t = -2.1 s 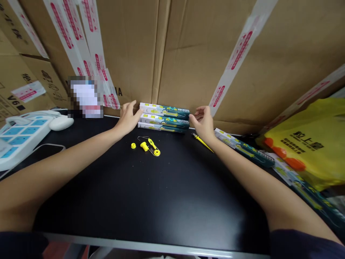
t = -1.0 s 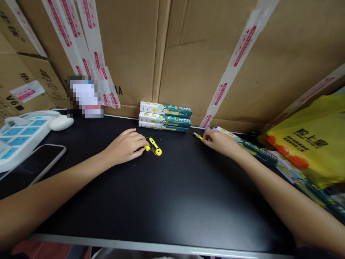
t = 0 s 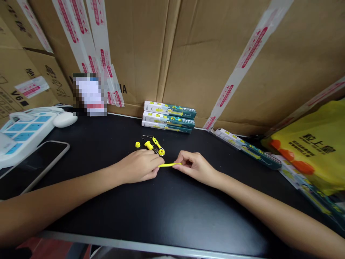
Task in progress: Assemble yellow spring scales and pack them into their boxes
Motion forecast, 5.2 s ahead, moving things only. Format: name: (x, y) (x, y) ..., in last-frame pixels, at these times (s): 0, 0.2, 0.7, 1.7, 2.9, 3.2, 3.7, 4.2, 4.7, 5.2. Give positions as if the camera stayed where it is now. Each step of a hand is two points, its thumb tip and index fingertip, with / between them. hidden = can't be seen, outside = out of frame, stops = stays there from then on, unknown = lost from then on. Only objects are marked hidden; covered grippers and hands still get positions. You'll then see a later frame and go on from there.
yellow scale rod with metal spring: (166, 165) (165, 170) (159, 174) (159, 172) (158, 155) (161, 160) (160, 164) (158, 161) (159, 174) (156, 165)
yellow ring cap: (162, 152) (162, 152) (162, 152) (162, 152) (170, 151) (167, 156) (167, 161) (162, 160) (152, 173) (146, 165)
flat yellow slotted hanger piece: (156, 142) (156, 142) (156, 142) (168, 147) (177, 148) stops
metal wire loop handle: (156, 148) (156, 148) hidden hidden (166, 151) (166, 151) (169, 150) stops
left hand: (160, 167)/(158, 168) (164, 170)/(160, 173) (161, 174)/(158, 175) (161, 173)/(159, 174) (157, 157)/(158, 155) (159, 161)/(157, 161) (160, 165)/(155, 169) (157, 164)/(155, 167) (166, 174)/(165, 162) (162, 165)/(163, 158)
right hand: (172, 168)/(177, 169) (168, 165)/(173, 169) (154, 146)/(154, 142) (154, 137)/(151, 135) (174, 154)/(172, 151) (172, 160)/(171, 155) (165, 168)/(171, 163) (162, 169)/(164, 158) (158, 178)/(155, 174) (158, 177)/(155, 158)

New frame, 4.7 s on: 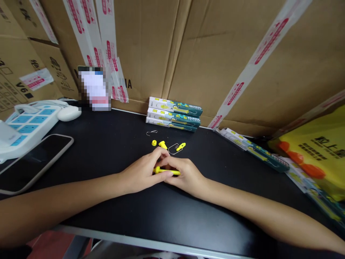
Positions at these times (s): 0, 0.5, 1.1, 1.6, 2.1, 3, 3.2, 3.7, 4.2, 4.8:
yellow scale rod with metal spring: (164, 171) (160, 162) (152, 153) (151, 153) (150, 149) (170, 159) (168, 159) (170, 160) (166, 162) (167, 163)
yellow ring cap: (157, 170) (151, 162) hidden hidden hidden hidden hidden hidden hidden hidden
small metal hook: (151, 132) (151, 132) (151, 132) (150, 132) (164, 130) (179, 160) (178, 161) (178, 160) (174, 162) (173, 165)
left hand: (171, 172)/(170, 160) (167, 162)/(167, 156) (159, 153)/(160, 156) (159, 153)/(159, 156) (156, 148)/(156, 152) (174, 159)/(170, 167) (172, 158)/(171, 160) (173, 157)/(168, 166) (169, 164)/(169, 169) (167, 165)/(162, 173)
right hand: (162, 175)/(159, 171) (163, 175)/(160, 155) (176, 140)/(174, 140) (151, 133)/(150, 130) (166, 132)/(168, 132) (180, 160)/(183, 165) (179, 161)/(184, 165) (175, 160)/(181, 162) (174, 167)/(182, 167) (175, 169)/(176, 172)

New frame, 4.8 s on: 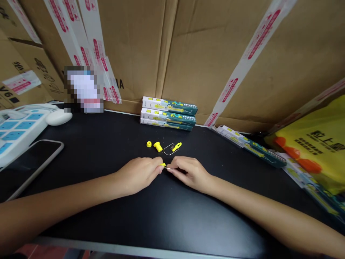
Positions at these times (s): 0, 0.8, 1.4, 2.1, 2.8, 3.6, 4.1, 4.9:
yellow scale rod with metal spring: (162, 165) (163, 169) stops
small metal hook: (167, 168) hidden hidden hidden hidden hidden (165, 174) (168, 176)
left hand: (162, 168)/(157, 176) (161, 172)/(155, 178) (161, 172)/(155, 178) (160, 173)/(155, 179) (161, 176)/(158, 180) (162, 177)/(158, 182) (163, 176)/(161, 182) (173, 180)/(166, 170)
right hand: (169, 171)/(171, 175) (167, 174)/(175, 179) (167, 175)/(172, 177) (168, 175)/(176, 181) (169, 174)/(179, 181) (169, 176)/(179, 184) (170, 173)/(180, 182) (168, 177)/(177, 185)

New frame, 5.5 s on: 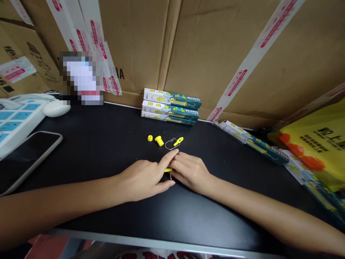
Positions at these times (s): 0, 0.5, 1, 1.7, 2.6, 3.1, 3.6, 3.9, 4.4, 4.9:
yellow scale rod with metal spring: (167, 170) (169, 172) (169, 180) (164, 158) (163, 149) (165, 144) (149, 134) (149, 143) (151, 152) (154, 158)
yellow ring cap: hidden hidden hidden hidden (159, 141) (162, 139) (153, 152) (143, 159) (144, 169) (144, 173)
small metal hook: (170, 176) (169, 177) (171, 173) (164, 168) (185, 172) (180, 175) (159, 162) (149, 167) (132, 176) (129, 185)
left hand: (170, 180)/(175, 152) (166, 183)/(160, 173) (167, 180)/(158, 178) (162, 162)/(154, 162) (163, 149)/(159, 138) (163, 138)/(161, 133) (154, 124)/(161, 129) (158, 132)/(161, 138) (159, 140)/(163, 141) (166, 153)/(170, 150)
right hand: (170, 167)/(170, 170) (171, 165)/(169, 166) (172, 164)/(170, 167) (181, 165)/(184, 172) (176, 158)/(181, 167) (173, 162)/(173, 167) (173, 156)/(170, 155) (179, 145)/(176, 150) (187, 138)/(183, 135) (182, 144)/(177, 141)

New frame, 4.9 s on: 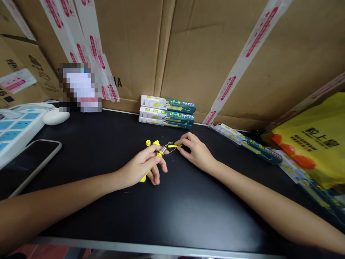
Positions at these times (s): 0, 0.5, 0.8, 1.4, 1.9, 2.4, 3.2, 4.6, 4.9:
yellow scale rod with metal spring: (153, 163) (151, 164) (151, 165) (152, 168) (152, 169) (151, 170) stops
small metal hook: (128, 191) (131, 188) (129, 189) (126, 200) (125, 202) (124, 203) (125, 203) (121, 204) (121, 203)
flat yellow slotted hanger piece: (175, 146) (180, 142) (187, 151) (182, 158) (181, 162) (180, 164) (178, 162) stops
left hand: (164, 157)/(167, 155) (160, 153)/(166, 150) (164, 151)/(166, 155) (168, 158)/(163, 165) stops
right hand: (179, 148)/(175, 145) (181, 144)/(186, 148) (182, 149)/(192, 154) (175, 158)/(177, 158) (174, 161)/(176, 160) (174, 163)/(176, 163) (172, 161)/(178, 162) (172, 162)/(177, 164) (171, 163)/(176, 164)

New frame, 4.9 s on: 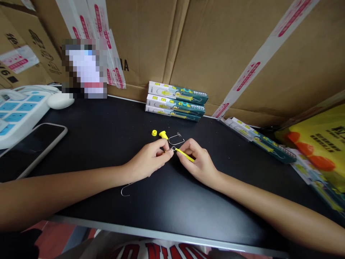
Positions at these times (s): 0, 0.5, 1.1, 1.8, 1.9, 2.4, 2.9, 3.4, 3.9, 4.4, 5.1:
yellow ring cap: hidden hidden hidden hidden hidden (134, 178) (143, 175) (142, 173) (140, 174) (140, 173) (138, 176)
small metal hook: (126, 190) (124, 190) (124, 190) (125, 189) (125, 189) (122, 187) (120, 182) (122, 180) (121, 182) stops
flat yellow slotted hanger piece: (185, 155) (184, 156) (183, 158) (176, 152) (175, 152) (180, 155) (180, 148) (179, 144) (173, 138) (173, 135) (175, 139)
left hand: (175, 152)/(167, 157) (175, 152)/(169, 158) (174, 151)/(173, 158) (174, 148)/(170, 159) (173, 148)/(170, 159) (174, 151)/(166, 163) (173, 151)/(169, 166) (176, 151)/(175, 157) (174, 148)/(173, 153) (173, 144)/(172, 152) (171, 145)/(167, 154)
right hand: (178, 154)/(183, 156) (178, 155)/(182, 157) (177, 157)/(179, 159) (175, 157)/(177, 153) (175, 157)/(176, 154) (173, 159)/(180, 159) (180, 149)/(178, 147) (181, 146)/(179, 138) (192, 134)/(190, 130) (232, 125)/(237, 123) (232, 130)/(236, 127)

